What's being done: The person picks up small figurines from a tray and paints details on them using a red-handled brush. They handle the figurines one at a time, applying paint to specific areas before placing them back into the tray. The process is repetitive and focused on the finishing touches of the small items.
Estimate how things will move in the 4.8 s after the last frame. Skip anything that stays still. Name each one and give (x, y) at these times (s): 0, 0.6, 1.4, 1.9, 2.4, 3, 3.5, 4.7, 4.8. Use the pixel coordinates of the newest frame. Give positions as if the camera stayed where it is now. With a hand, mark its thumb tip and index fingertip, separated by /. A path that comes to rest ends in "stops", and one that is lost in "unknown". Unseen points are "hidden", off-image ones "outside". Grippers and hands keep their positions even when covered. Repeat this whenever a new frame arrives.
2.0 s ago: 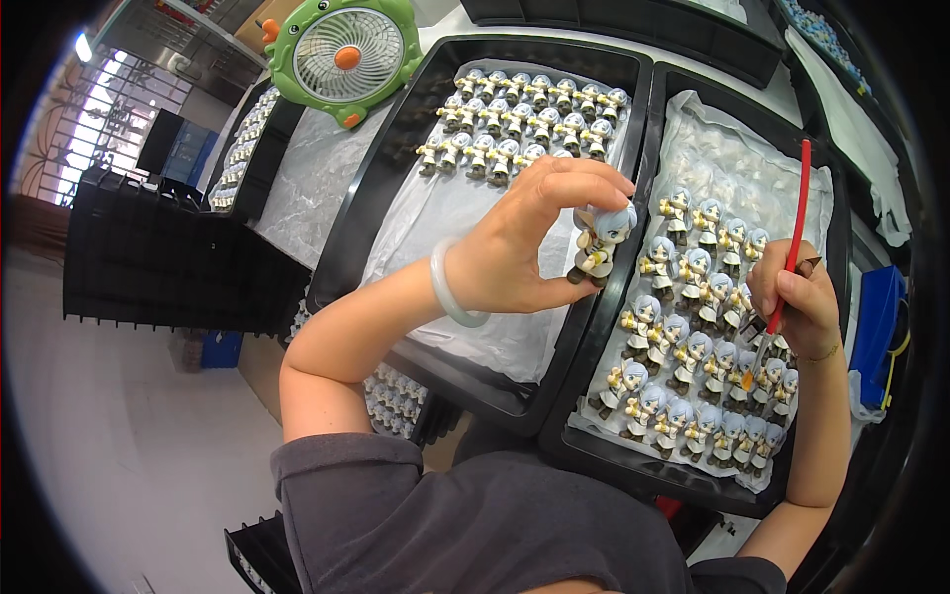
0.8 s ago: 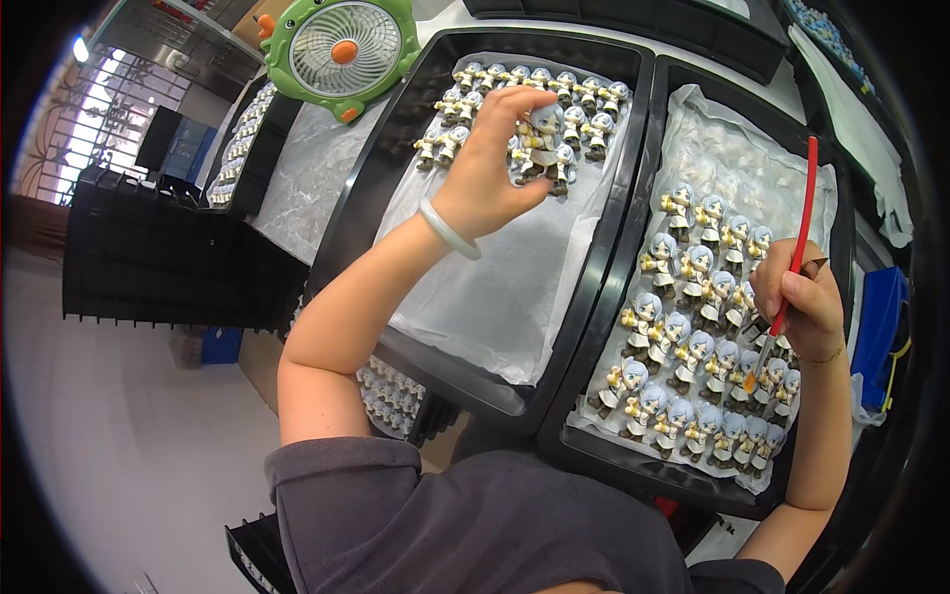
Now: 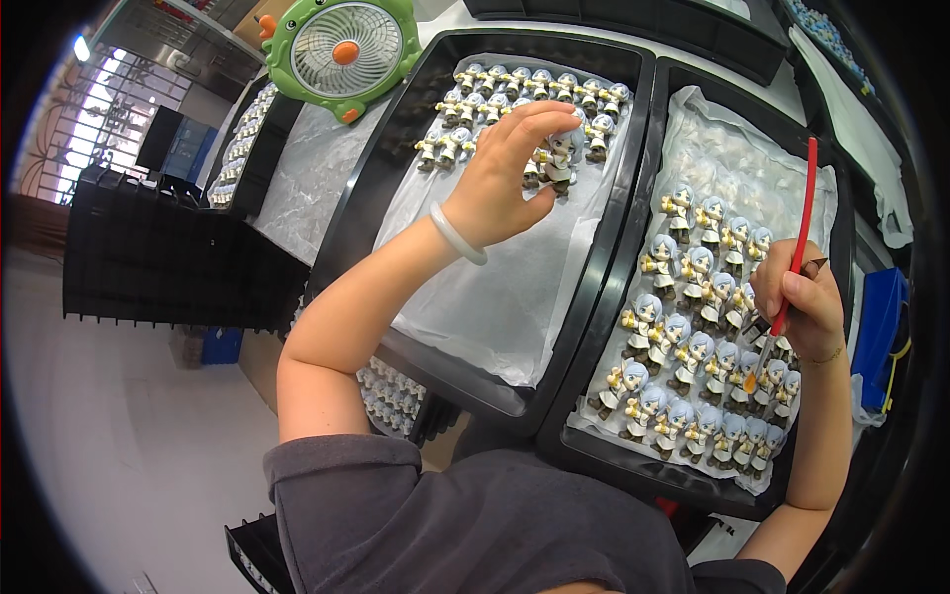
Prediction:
red-handled paintbrush: (794, 267) (793, 267) (793, 265) (793, 264) (790, 265) (784, 249) (890, 405) outside outside
black craft knife: (793, 291) (790, 290) (789, 291) (788, 291) (784, 295) (783, 294) (897, 427) (751, 590) (780, 592)
blue-haired figurine: (558, 154) (513, 130) (559, 154) (577, 182) (528, 158) (578, 156) (877, 391) (812, 576) (809, 582)
left hand: (551, 174)/(572, 124) (518, 130)/(515, 99) (554, 186)/(564, 139) (555, 208)/(587, 138) (547, 201)/(542, 131) (569, 108)/(611, 112) (883, 377)/(900, 334) (710, 206)/(713, 181) (704, 212)/(700, 177)

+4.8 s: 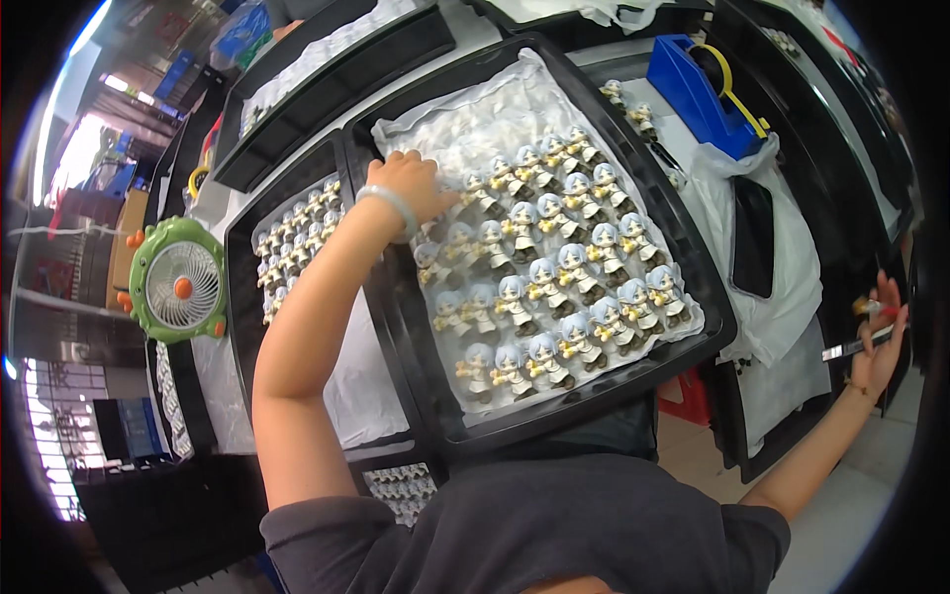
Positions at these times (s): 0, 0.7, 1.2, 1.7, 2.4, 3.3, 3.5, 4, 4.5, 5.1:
red-handled paintbrush: (882, 318) (439, 148) (451, 177) (450, 185) (406, 317) (404, 315) (411, 316) (399, 321) stops
black craft knife: (853, 346) (464, 223) (465, 234) (463, 236) hidden (437, 345) (442, 348) (414, 316) (411, 327) (413, 327)
blue-haired figurine: hidden (321, 300) (351, 332) (352, 352) (336, 360) (348, 363) (350, 363) (326, 334) (339, 345) (337, 345)
left hand: (450, 195)/(432, 174) (334, 332)/(333, 239) (371, 377)/(326, 287) (382, 391)/(320, 319) (258, 388)/(383, 311) (262, 378)/(393, 325) (268, 378)/(394, 329) (328, 339)/(365, 301) (343, 363)/(374, 312) (341, 363)/(374, 313)
right hand: (895, 303)/(884, 277) (431, 113)/(434, 164) (441, 145)/(450, 199) (430, 174)/(450, 220) (454, 333)/(430, 319) (424, 368)/(441, 335) (434, 371)/(449, 339) (411, 327)/(404, 296) (412, 343)/(400, 299) (418, 341)/(394, 297)

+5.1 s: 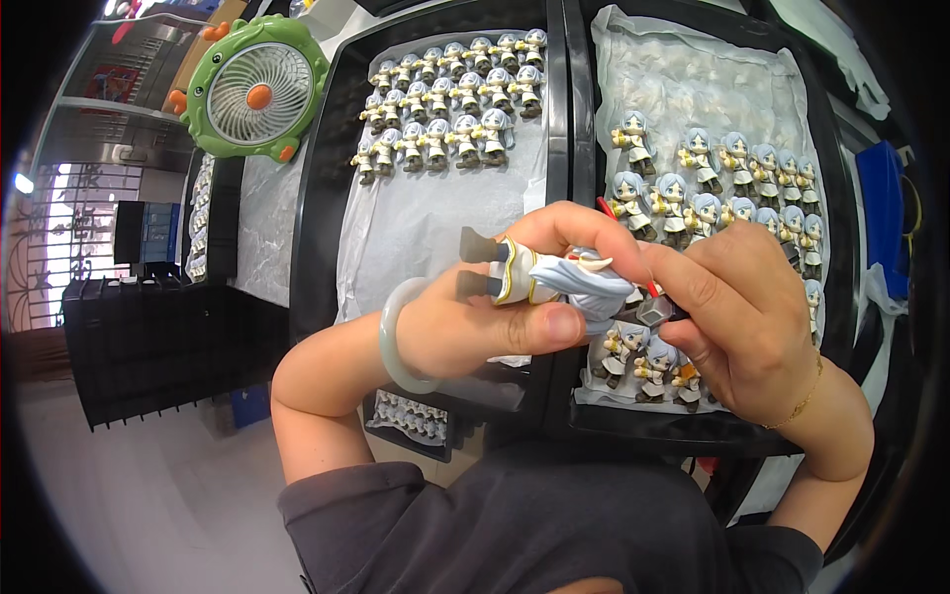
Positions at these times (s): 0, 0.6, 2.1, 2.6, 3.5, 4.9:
red-handled paintbrush: (652, 290) (655, 292) (656, 291) (655, 288) (787, 171) (770, 156)
black craft knife: (665, 310) (688, 315) (683, 313) (678, 308) (823, 201) (781, 188)
blue-haired figurine: (546, 279) (558, 278) (561, 284) (563, 276) (585, 251) (467, 99)
left hand: (577, 333)/(627, 263) (590, 318)/(638, 263) (587, 334)/(635, 268) (592, 316)/(635, 261) (613, 281)/(630, 234) (477, 120)/(480, 89)
right hand: (663, 333)/(653, 251) (663, 338)/(690, 293) (665, 349)/(688, 287) (653, 346)/(681, 276) (764, 175)/(744, 185) (736, 187)/(725, 205)

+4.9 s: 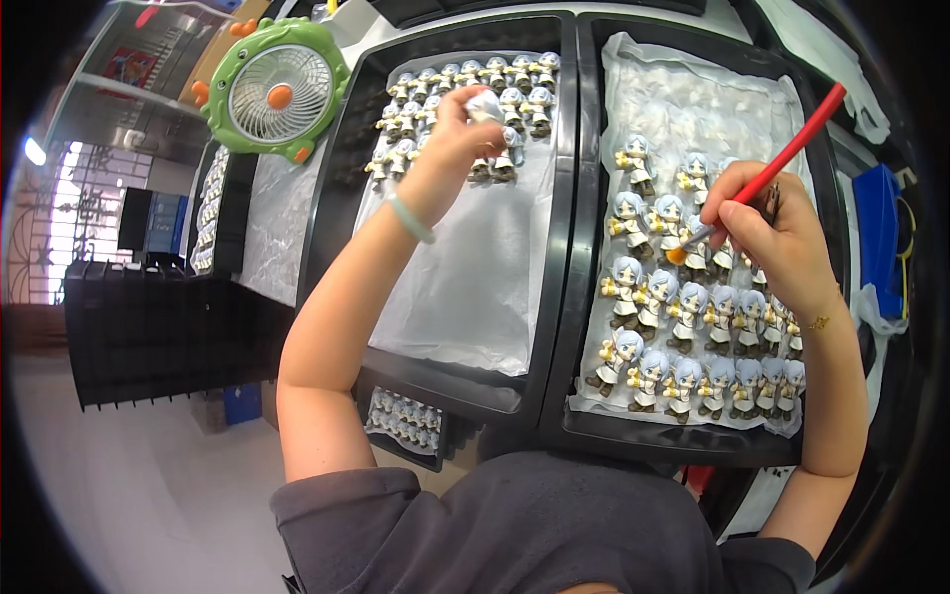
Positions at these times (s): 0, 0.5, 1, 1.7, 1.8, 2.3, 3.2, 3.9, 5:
red-handled paintbrush: (760, 178) (774, 165) (806, 133) (791, 166) (788, 165) (774, 171) (788, 162) (800, 147) (803, 152)
black craft knife: (769, 208) (782, 193) (799, 191) (789, 229) (787, 229) (776, 231) (787, 224) (792, 219) (796, 212)
blue-haired figurine: (487, 116) (543, 151) stops
blue-haired figurine: (635, 162) (635, 162) (612, 194) (568, 253) (566, 258) (592, 280) (368, 188) hidden (373, 200)
blue-haired figurine: (695, 177) (695, 177) (695, 177) (695, 177) (695, 177) (695, 177) (695, 177) (695, 177) (585, 270)
left hand: (493, 136)/(498, 107) (542, 183)/(555, 123) (628, 151)/(628, 141) (560, 339)/(588, 150) (558, 348)/(577, 153) (567, 316)/(610, 228) (371, 218)/(364, 165) (432, 181)/(451, 142) (561, 349)/(585, 171)
right hand: (727, 207)/(717, 223) (745, 185)/(730, 195) (790, 126)/(764, 129) (783, 163)/(753, 170) (781, 161)/(753, 170) (770, 162)/(743, 177) (783, 158)/(753, 168) (802, 139)/(771, 139) (796, 147)/(766, 150)

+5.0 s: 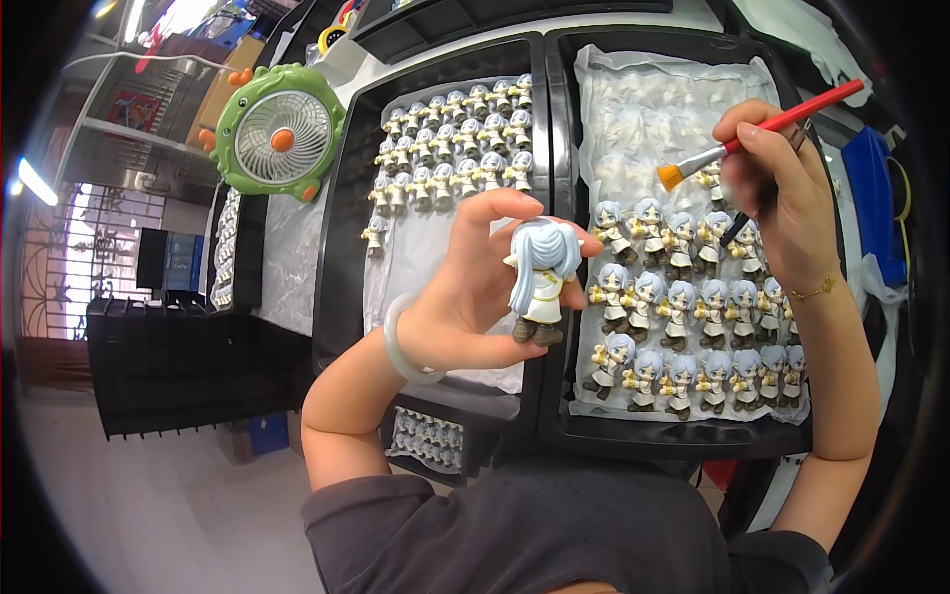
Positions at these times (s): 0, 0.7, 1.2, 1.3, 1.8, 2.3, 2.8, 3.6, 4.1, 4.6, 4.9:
red-handled paintbrush: (760, 131) (745, 141) (747, 141) (751, 139) (750, 136) (820, 106) (807, 117) (760, 134) (753, 138) (758, 133) (787, 106)
black craft knife: (762, 193) (749, 202) (749, 203) (753, 204) (752, 198) (802, 164) (789, 178) (749, 197) (747, 200) (751, 195) (781, 172)
blue-haired figurine: (542, 281) (553, 288) (526, 255) (451, 193) (396, 230) stops
blue-haired figurine: (711, 181) hidden hidden hidden hidden hidden (595, 162) (529, 266) (448, 174) (425, 230) (408, 233)
left hand: (539, 355)/(538, 191) (544, 323)/(562, 229) (514, 284)/(530, 201) (455, 233)/(448, 158) (392, 260)/(395, 209) (668, 170)/(679, 149) (600, 143)/(618, 123) (510, 297)/(532, 206) (463, 216)/(428, 137) (418, 256)/(419, 206) (408, 234)/(420, 188)
right hand: (751, 127)/(722, 137) (737, 136)/(709, 148) (736, 136)/(710, 146) (741, 136)/(716, 143) (743, 132)/(716, 140) (804, 95)/(771, 80) (785, 109)/(752, 101) (741, 131)/(715, 137) (738, 134)/(713, 140) (743, 129)/(717, 136) (791, 98)/(761, 98)

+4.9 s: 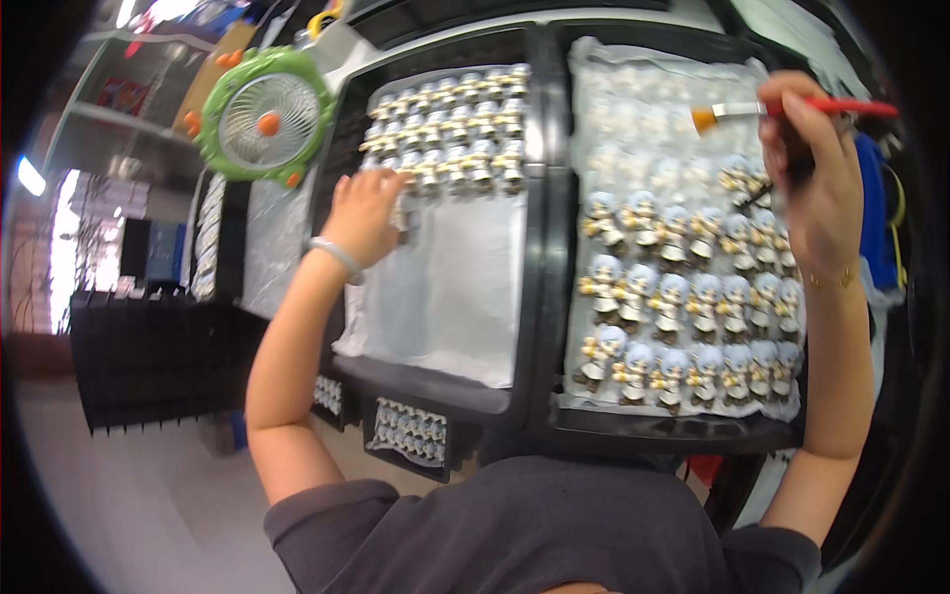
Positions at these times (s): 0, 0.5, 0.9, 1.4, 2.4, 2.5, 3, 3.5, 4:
red-handled paintbrush: (796, 107) (842, 114) (815, 135) (779, 138) (757, 143) (762, 144) (798, 139) (782, 136) (798, 137)
black craft knife: (787, 171) (816, 150) (793, 183) (763, 191) (755, 193) (757, 196) (773, 192) (763, 186) (782, 179)
green cartoon desk fan: (269, 123) (269, 123) (269, 123) (269, 123) (269, 123) (269, 123) (288, 112) stops
blue-haired figurine: (738, 180) (658, 165) (583, 158) (530, 249) (441, 214) (445, 216) stops
left hand: (398, 217)/(412, 171) (743, 172)/(728, 147) (571, 172)/(584, 114) (520, 304)/(550, 180) (449, 237)/(444, 185) (450, 239)/(444, 187) (260, 161)/(226, 170) (307, 161)/(296, 160) (311, 166)/(302, 167)
right hand: (801, 100)/(771, 98) (806, 94)/(780, 79) (782, 122)/(749, 114) (756, 134)/(726, 136) (753, 136)/(733, 136) (755, 138)/(737, 137) (771, 131)/(762, 139) (763, 132)/(754, 138) (783, 132)/(771, 136)

